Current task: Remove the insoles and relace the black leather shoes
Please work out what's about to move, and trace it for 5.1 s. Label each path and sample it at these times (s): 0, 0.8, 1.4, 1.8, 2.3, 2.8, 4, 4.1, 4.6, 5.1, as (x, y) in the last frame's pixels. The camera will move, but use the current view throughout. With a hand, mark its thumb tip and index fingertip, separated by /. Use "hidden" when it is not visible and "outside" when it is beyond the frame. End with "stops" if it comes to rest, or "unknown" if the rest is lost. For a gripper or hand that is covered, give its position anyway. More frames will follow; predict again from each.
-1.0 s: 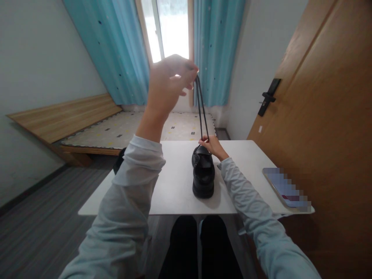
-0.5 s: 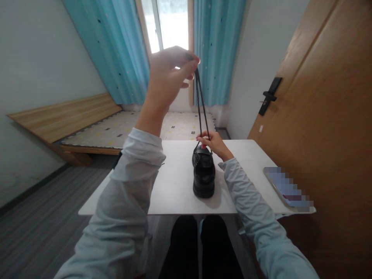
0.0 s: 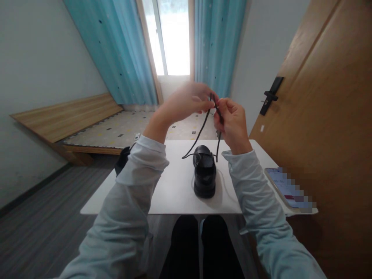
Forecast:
black shoelace: (205, 139) (193, 155) (194, 150) (193, 150) (194, 151) (194, 152) (197, 153) (198, 154) (201, 154) (202, 153)
left hand: (210, 105)/(212, 104) (192, 154)/(191, 150) (194, 148)/(193, 150) (189, 144)/(186, 144) (193, 150)/(190, 150) (195, 153)/(193, 154) (194, 151)/(193, 152) (195, 151)/(194, 153) (195, 150)/(191, 152) (196, 150)/(194, 149)
right hand: (220, 99)/(211, 106) (199, 145)/(197, 146) (198, 140)/(197, 140) (198, 148)/(200, 153) (199, 154)/(197, 154) (199, 155)/(197, 154) (204, 150)/(205, 152) (207, 148)/(208, 150) (213, 145)/(214, 147) (215, 144)/(218, 147)

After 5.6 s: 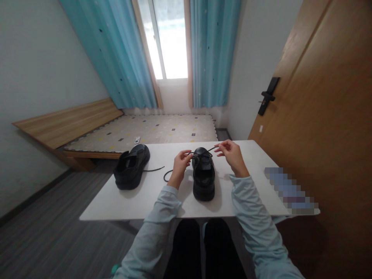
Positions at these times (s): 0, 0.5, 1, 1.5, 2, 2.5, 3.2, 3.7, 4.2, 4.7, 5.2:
black shoelace: (201, 157) (202, 155) (203, 155) (204, 155) (210, 155) (211, 154) (209, 156) (204, 158) (199, 157) (197, 159) (196, 159)
left hand: (193, 155)/(192, 152) (195, 156)/(196, 153) (197, 155)/(196, 155) (196, 155)/(196, 154) (206, 161)/(209, 161) (207, 161)/(210, 161) (208, 161)/(210, 160) (202, 156)/(202, 157) (191, 150)/(190, 154) (188, 149)/(188, 153) (188, 149)/(188, 153)
right hand: (217, 144)/(220, 147) (243, 134)/(243, 138) (246, 135)/(243, 136) (239, 142)/(242, 136) (231, 145)/(234, 145) (221, 154)/(224, 154) (211, 161)/(213, 160) (208, 165)/(208, 156) (208, 165)/(210, 159) (208, 156)/(212, 157) (209, 159)/(213, 159)

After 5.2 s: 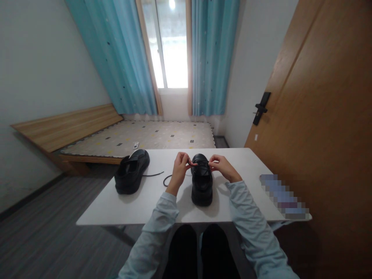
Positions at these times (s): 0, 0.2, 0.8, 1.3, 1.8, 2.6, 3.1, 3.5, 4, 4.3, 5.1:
left hand: (188, 154)/(187, 158) (190, 155)/(190, 158) (185, 152)/(185, 154) (190, 159)/(189, 160) (192, 166)/(195, 166) (193, 167)/(195, 168) (195, 165)/(197, 165) (197, 166)/(197, 164) (197, 165)/(196, 164) (192, 162)/(192, 162) (183, 165)/(183, 165)
right hand: (207, 164)/(210, 164) (202, 161)/(204, 163) (205, 162)/(206, 164) (204, 164)/(206, 165) (200, 170)/(199, 168) (199, 168)/(198, 167) (198, 167)/(197, 167) (198, 168)/(198, 168) (199, 169)/(198, 169) (201, 168)/(202, 169) (208, 170)/(214, 171)

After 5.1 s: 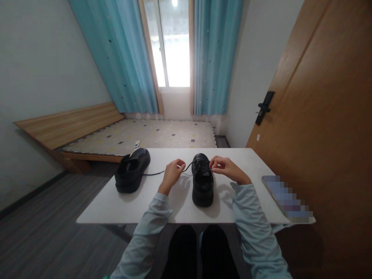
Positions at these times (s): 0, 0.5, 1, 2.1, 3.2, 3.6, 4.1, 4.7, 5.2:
black shoelace: (195, 164) (193, 165) (193, 163) (199, 164) (202, 161) (195, 161) (194, 163) (195, 165) (202, 164)
left hand: (185, 166)/(185, 166) (179, 176)/(177, 176) (183, 159)/(184, 156) (200, 157)/(200, 156) (207, 154)/(205, 153) (201, 152)/(201, 154) (197, 157)/(198, 158) (198, 161)/(199, 160) (204, 159)/(205, 158)
right hand: (211, 172)/(217, 173) (217, 177)/(224, 178) (212, 162)/(211, 161) (215, 157)/(214, 157) (211, 156)/(210, 153) (204, 160)/(207, 155) (208, 162)/(210, 157) (209, 165)/(212, 161) (212, 168)/(213, 164)

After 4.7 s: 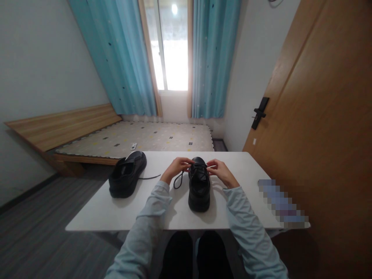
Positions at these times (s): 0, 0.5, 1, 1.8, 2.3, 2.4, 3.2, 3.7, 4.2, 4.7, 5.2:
black shoelace: (191, 169) (198, 168) (199, 167) (201, 168) (202, 168) (202, 168) (204, 166) stops
left hand: (193, 165)/(194, 164) (200, 163)/(201, 162) (201, 161)/(204, 162) (202, 164)/(203, 164) (202, 166)/(203, 167) (201, 165)/(203, 167) (208, 162)/(209, 163) (210, 162)/(209, 161) (203, 162)/(205, 164) (202, 167)/(204, 165) (203, 166)/(204, 165)
right hand: (205, 169)/(208, 165) (207, 172)/(208, 168) (208, 170)/(209, 169) (209, 170)/(209, 169) (209, 170)/(208, 169) (209, 170)/(208, 169) (211, 162)/(210, 165) (207, 163)/(209, 164) (211, 166)/(212, 166) (210, 167)/(213, 167) (207, 168)/(212, 168)

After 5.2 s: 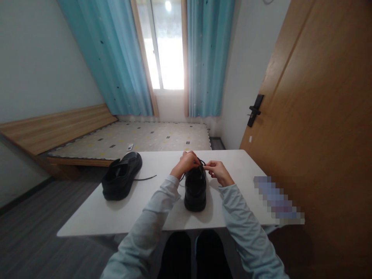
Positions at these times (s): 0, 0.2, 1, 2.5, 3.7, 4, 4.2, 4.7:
black shoelace: (199, 164) (199, 164) (189, 165) (189, 161) (188, 166) stops
left hand: (198, 166)/(200, 164) (199, 167)/(200, 166) (186, 161)/(186, 162) (168, 139)/(166, 141) (182, 162)/(185, 164) (186, 167)/(188, 164) (186, 168)/(188, 166) (188, 168)/(188, 168)
right hand: (202, 167)/(207, 168) (202, 168)/(207, 169) (208, 167)/(205, 163) (200, 163)/(201, 164) (195, 166)/(195, 169) stops

